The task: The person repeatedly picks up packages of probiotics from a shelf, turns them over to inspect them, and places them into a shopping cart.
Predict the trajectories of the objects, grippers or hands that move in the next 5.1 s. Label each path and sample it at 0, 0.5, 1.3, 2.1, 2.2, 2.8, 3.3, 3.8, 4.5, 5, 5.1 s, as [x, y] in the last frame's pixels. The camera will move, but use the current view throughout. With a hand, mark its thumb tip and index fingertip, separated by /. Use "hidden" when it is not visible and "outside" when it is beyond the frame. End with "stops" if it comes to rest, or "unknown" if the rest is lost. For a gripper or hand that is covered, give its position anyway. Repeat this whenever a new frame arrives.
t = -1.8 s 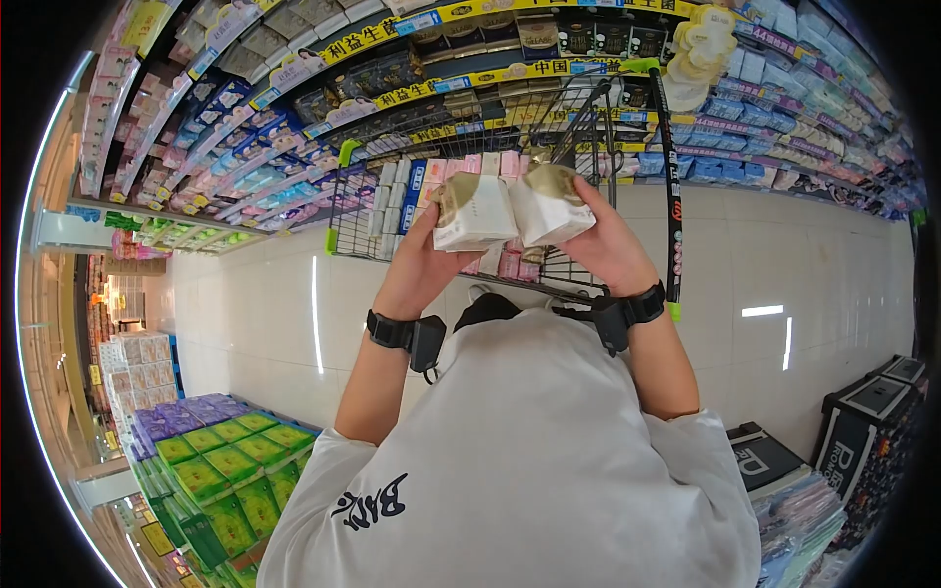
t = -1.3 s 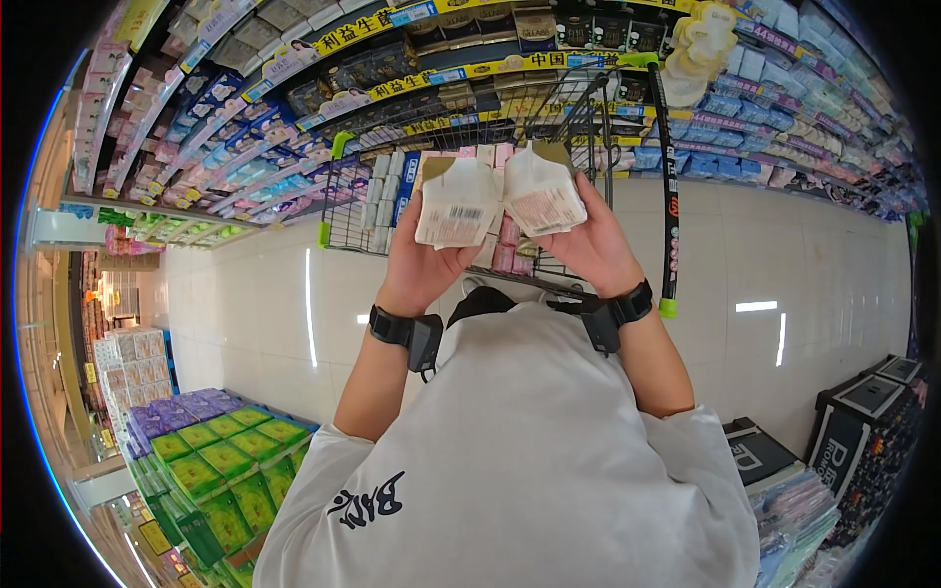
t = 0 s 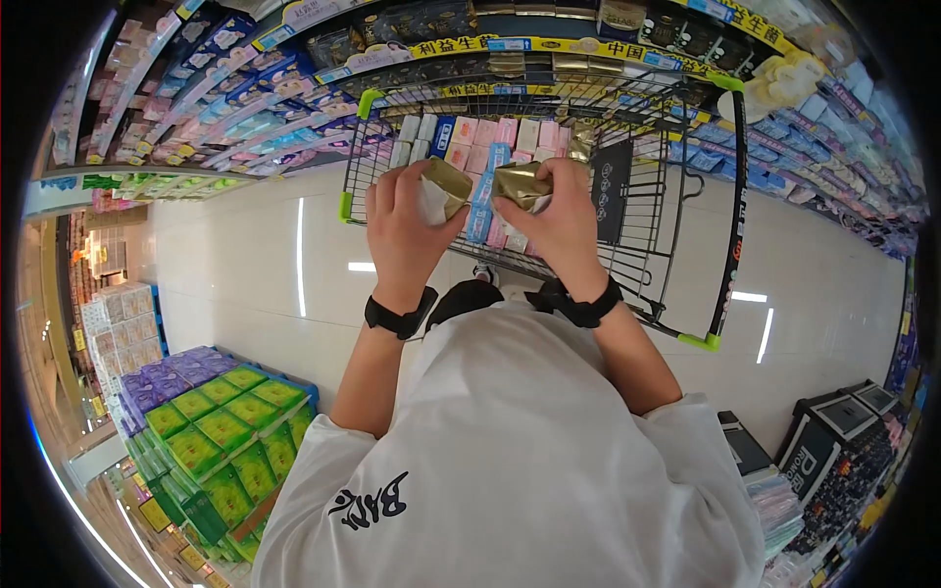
gold and white probiotic pack: [444, 191] [400, 152] [537, 137] [575, 123] [574, 127] [564, 130] [559, 133] [578, 137] stops
gold and white probiotic pack: [522, 187] [450, 168] [567, 237] [565, 247] [563, 248] [577, 255] stops
left hand: [459, 207]/[425, 160] [392, 162]/[379, 128] [524, 129]/[550, 127] [572, 122]/[577, 124] [567, 124]/[579, 125] [562, 129]/[552, 128] [563, 139]/[550, 136] [498, 119]/[500, 126] [380, 196]/[345, 179] outside unknown
right hand: [504, 205]/[543, 175] [437, 179]/[463, 156] [564, 233]/[584, 235] [558, 247]/[573, 250] [558, 249]/[571, 251] [544, 240]/[547, 250] [546, 240]/[551, 247] [546, 239]/[548, 242] [589, 254]/[595, 252] unknown

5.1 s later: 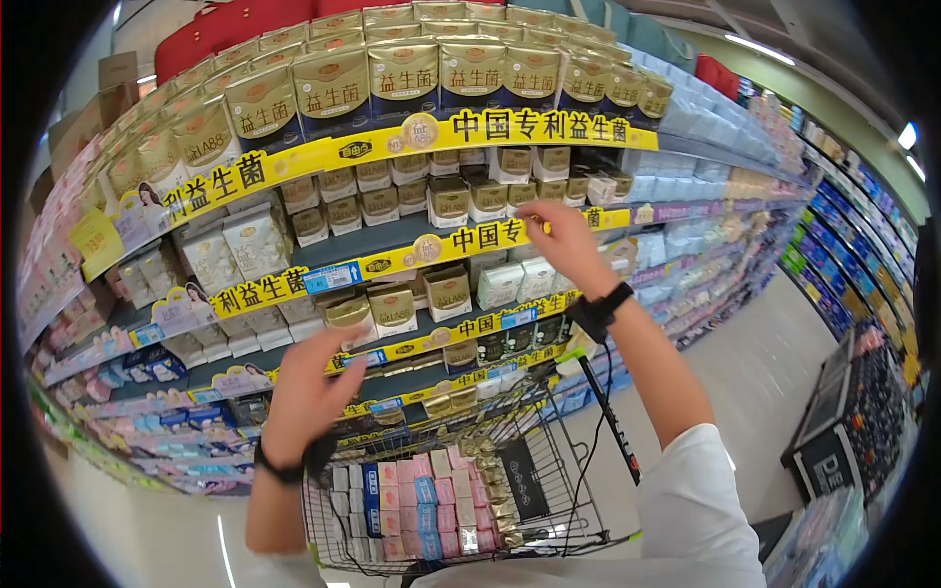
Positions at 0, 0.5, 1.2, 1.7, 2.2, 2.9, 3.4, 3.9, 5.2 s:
gold and white probiotic pack: [448, 201] [445, 202] [427, 383] [348, 522] [307, 525] [380, 542] [353, 540] [365, 573] [354, 570]
left hand: [363, 364]/[364, 329] [438, 220]/[427, 206] [406, 422]/[397, 407] [362, 557]/[356, 562] [269, 528]/[268, 508] [365, 564]/[346, 516] [338, 557]/[328, 511] outside/[348, 534] [334, 586]/[324, 513]
right hand: [528, 223]/[523, 213] [470, 210]/[467, 191] [461, 381]/[458, 366] [351, 498]/[336, 487] [325, 548]/[322, 528] [402, 584]/[402, 556] [368, 581]/[366, 551] outside/[361, 541] outside/[369, 523]

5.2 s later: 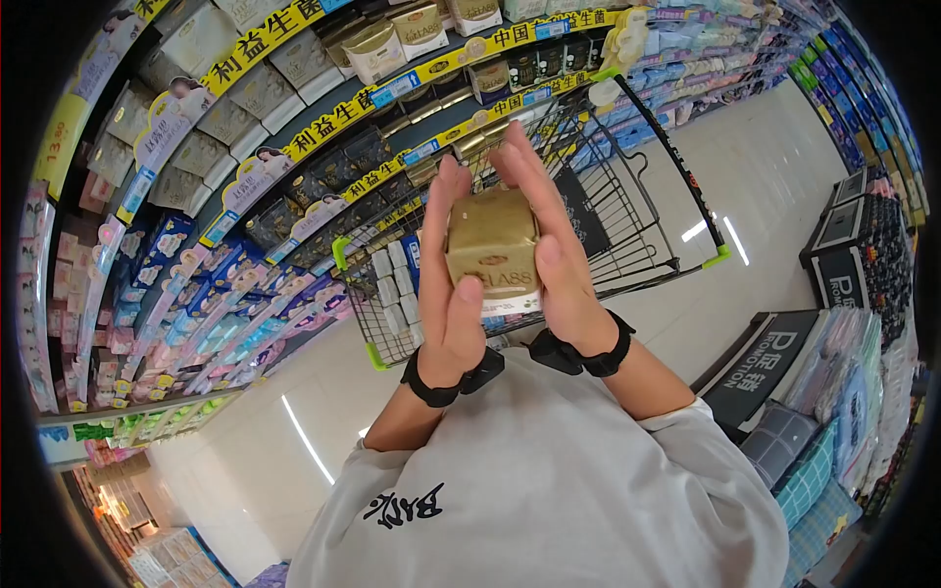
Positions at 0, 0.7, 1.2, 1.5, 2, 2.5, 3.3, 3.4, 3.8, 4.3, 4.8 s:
gold and white probiotic pack: [494, 253] [503, 256] [489, 243] [472, 227] [499, 233] [490, 227] [524, 218] [529, 215] [547, 197] [529, 195] [518, 203]
left hand: [480, 279]/[427, 172] [505, 287]/[466, 171] [478, 243]/[455, 181] [480, 263]/[429, 191] [489, 278]/[491, 274] [463, 216]/[458, 212] [507, 229]/[505, 213] [512, 225]/[510, 209] [539, 204]/[533, 186] [524, 198]/[515, 197] [509, 211]/[505, 211]
right hand: [555, 244]/[507, 147] [547, 245]/[484, 158] [484, 278]/[487, 194] [503, 276]/[500, 199] [530, 246]/[526, 204] [523, 210]/[508, 207] [549, 218]/[543, 216] [560, 205]/[546, 210] [560, 179]/[549, 196] [522, 206]/[534, 205] [522, 216]/[524, 204]

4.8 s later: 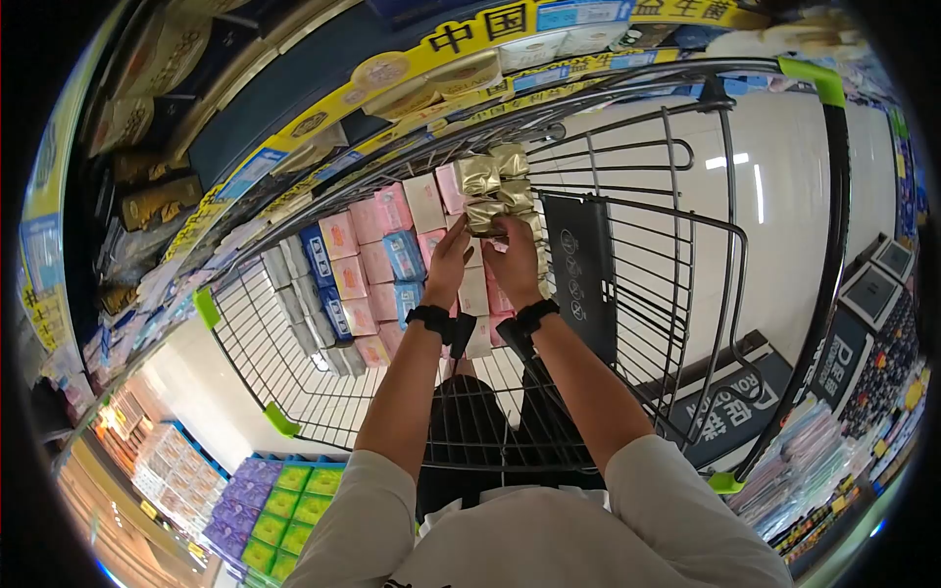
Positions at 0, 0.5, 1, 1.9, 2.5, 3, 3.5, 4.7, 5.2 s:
gold and white probiotic pack: [485, 216] [485, 231] [467, 249] [480, 203] [477, 269] [477, 269] hidden hidden hidden
left hand: [464, 231]/[462, 214] [461, 272]/[462, 245] [442, 252]/[443, 233] [469, 227]/[465, 206] [147, 446]/[140, 424] unknown
right hand: [487, 243]/[497, 218] [473, 248]/[501, 212] [480, 237]/[489, 226] [474, 254]/[477, 214] [690, 487]/[684, 450] unknown

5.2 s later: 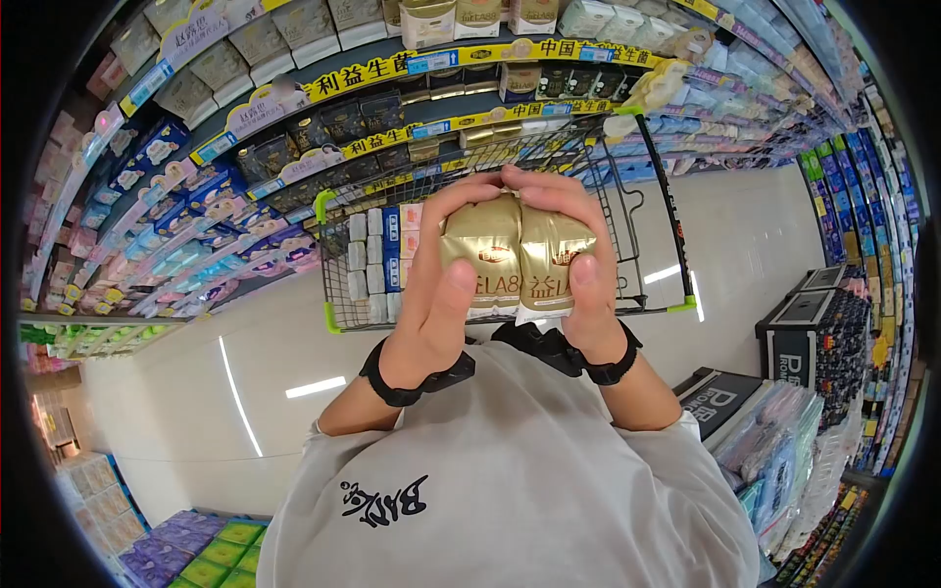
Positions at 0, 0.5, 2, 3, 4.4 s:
gold and white probiotic pack: [481, 253] [595, 290] [637, 256] [654, 244] [662, 257]
gold and white probiotic pack: [556, 260] [658, 282] [681, 253] [681, 243] [699, 251]
left hand: [461, 256]/[492, 193] [625, 333]/[634, 235] [640, 226]/[649, 236] [679, 251]/[656, 224] [679, 276]/[668, 230]
right hand: [577, 257]/[525, 194] [640, 329]/[656, 247] [710, 232]/[682, 232] [707, 257]/[682, 220] [711, 275]/[711, 230]

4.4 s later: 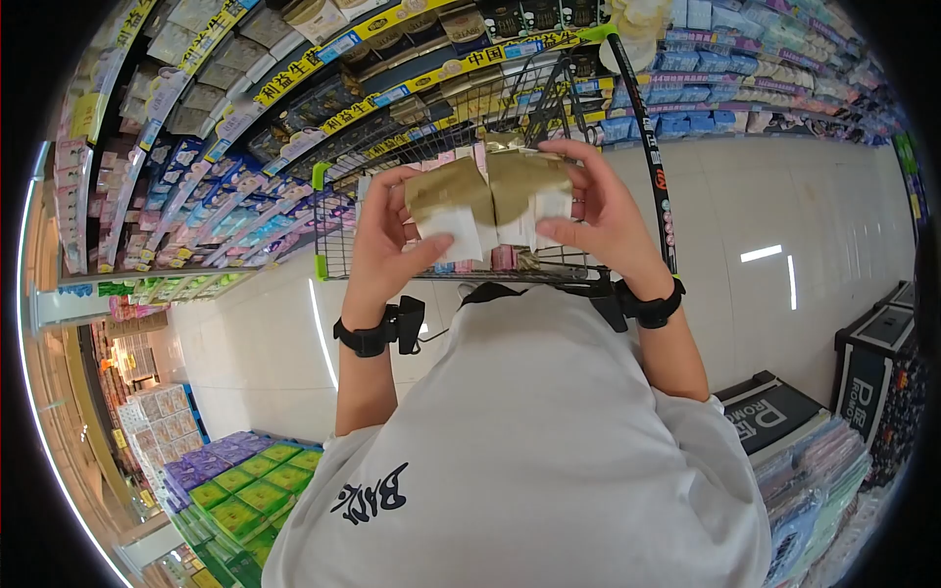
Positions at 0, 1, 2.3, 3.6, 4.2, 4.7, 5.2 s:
gold and white probiotic pack: [448, 210] [449, 188] [440, 212] [453, 220] [449, 226] [400, 230] [449, 184]
gold and white probiotic pack: [529, 196] [517, 181] [513, 192] [511, 214] [503, 223] [445, 231] [469, 221]
left hand: [451, 237]/[421, 171] [460, 200]/[420, 149] [461, 252]/[409, 191] [430, 216]/[447, 197] [418, 210]/[448, 208] [396, 229]/[409, 202] [438, 186]/[459, 172]
right hand: [539, 237]/[542, 157] [521, 186]/[536, 133] [526, 237]/[535, 189] [531, 172]/[506, 174] [507, 182]/[481, 205] [438, 224]/[440, 207] [462, 231]/[482, 210]

